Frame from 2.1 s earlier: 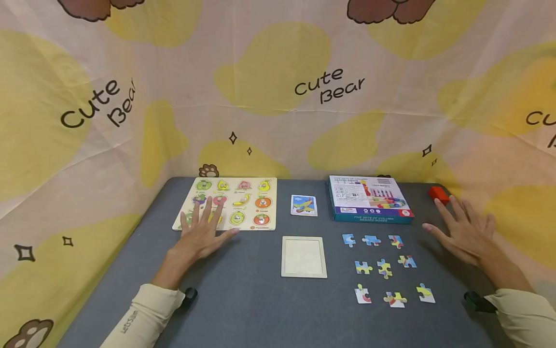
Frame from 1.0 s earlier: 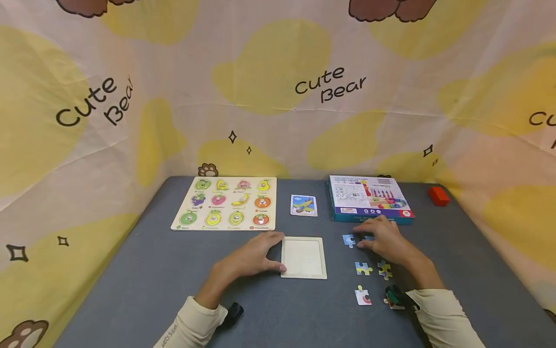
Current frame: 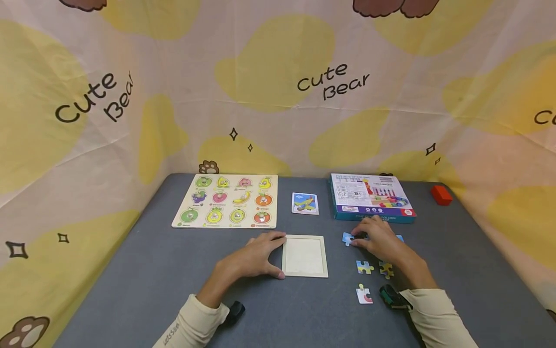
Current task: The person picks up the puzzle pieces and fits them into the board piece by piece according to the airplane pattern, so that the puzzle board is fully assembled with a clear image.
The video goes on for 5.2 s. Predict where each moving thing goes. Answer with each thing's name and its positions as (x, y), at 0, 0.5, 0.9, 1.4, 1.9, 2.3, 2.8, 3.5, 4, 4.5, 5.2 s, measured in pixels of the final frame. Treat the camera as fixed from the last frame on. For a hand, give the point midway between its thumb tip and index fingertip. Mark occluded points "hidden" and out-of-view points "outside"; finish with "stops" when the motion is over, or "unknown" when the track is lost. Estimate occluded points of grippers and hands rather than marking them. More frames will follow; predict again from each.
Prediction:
blue sky corner jigsaw piece: (348, 239) (324, 242) (301, 245) (292, 245) stops
right hand: (348, 241) (324, 244) (302, 246) (293, 246) (292, 244) (292, 244) (298, 243) (335, 244) (359, 239) (371, 242) (370, 244)

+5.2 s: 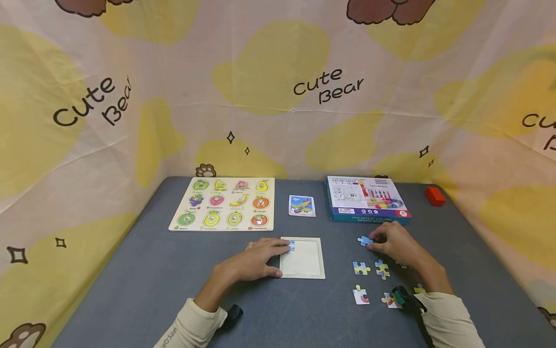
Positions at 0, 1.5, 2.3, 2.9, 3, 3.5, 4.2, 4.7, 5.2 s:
blue sky edge jigsaw piece: (366, 241) (307, 246) (300, 245) stops
right hand: (366, 245) (306, 249) (300, 247) (297, 248) (297, 248) (297, 247) (309, 245) (344, 241) (380, 240)

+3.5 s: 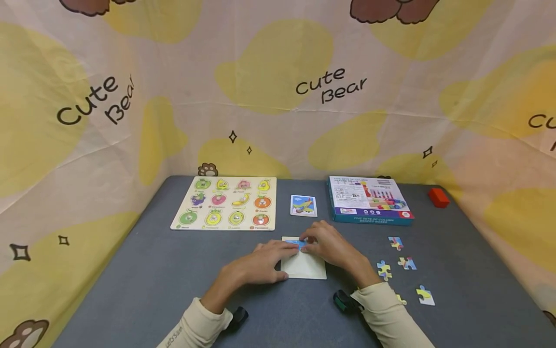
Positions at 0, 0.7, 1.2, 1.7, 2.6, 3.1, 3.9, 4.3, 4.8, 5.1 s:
blue, red and yellow corner jigsaw piece: (395, 243) (395, 243) (395, 243) (395, 243) (396, 243) (396, 243) (364, 242) (344, 242) (324, 245) (316, 246)
right hand: (298, 247) (311, 245) (346, 242) (382, 241) (396, 245) (396, 246) (364, 244) (343, 244) (323, 246) (317, 248)

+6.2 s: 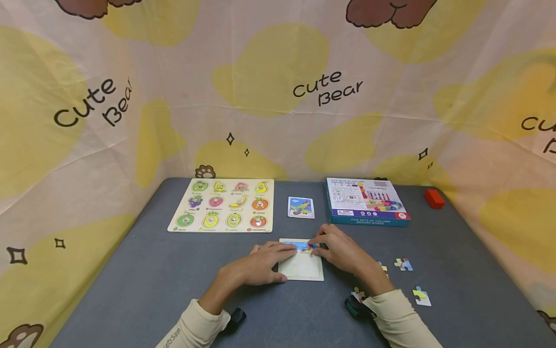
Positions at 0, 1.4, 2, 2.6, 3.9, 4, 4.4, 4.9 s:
blue and yellow edge jigsaw piece: (359, 271) (359, 271) (359, 271) (360, 271) (344, 263) (338, 262) (314, 261) (294, 260)
left hand: (290, 266) (302, 265) (301, 266) (300, 267) (282, 263) stops
right hand: (308, 250) (311, 247) (341, 262) (356, 273) (341, 267) (335, 266) (312, 263) (293, 262)

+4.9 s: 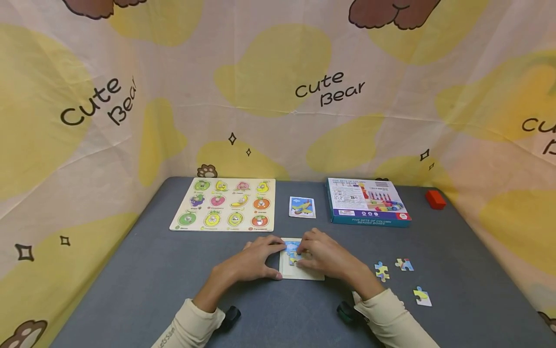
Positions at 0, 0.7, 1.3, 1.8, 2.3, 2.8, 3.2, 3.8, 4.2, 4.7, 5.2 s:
right hand: (294, 261) (289, 259) (288, 259) (288, 259) (288, 259) (289, 256) (296, 256) (331, 258) (356, 265) (377, 271) (383, 278)

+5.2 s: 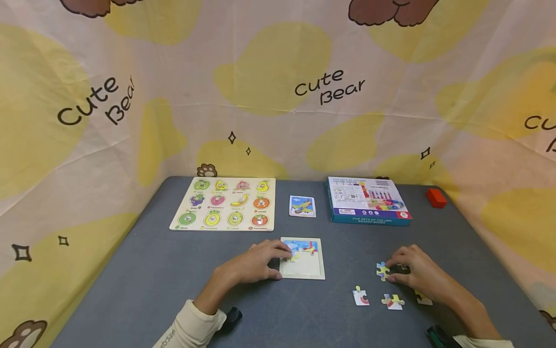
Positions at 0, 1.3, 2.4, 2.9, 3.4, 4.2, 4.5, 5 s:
yellow and blue multi-tab jigsaw piece: (382, 271) (348, 260) (303, 257) stops
right hand: (383, 277) (348, 265) (303, 260) (299, 258) (297, 259) (299, 257) (302, 256) (326, 255)

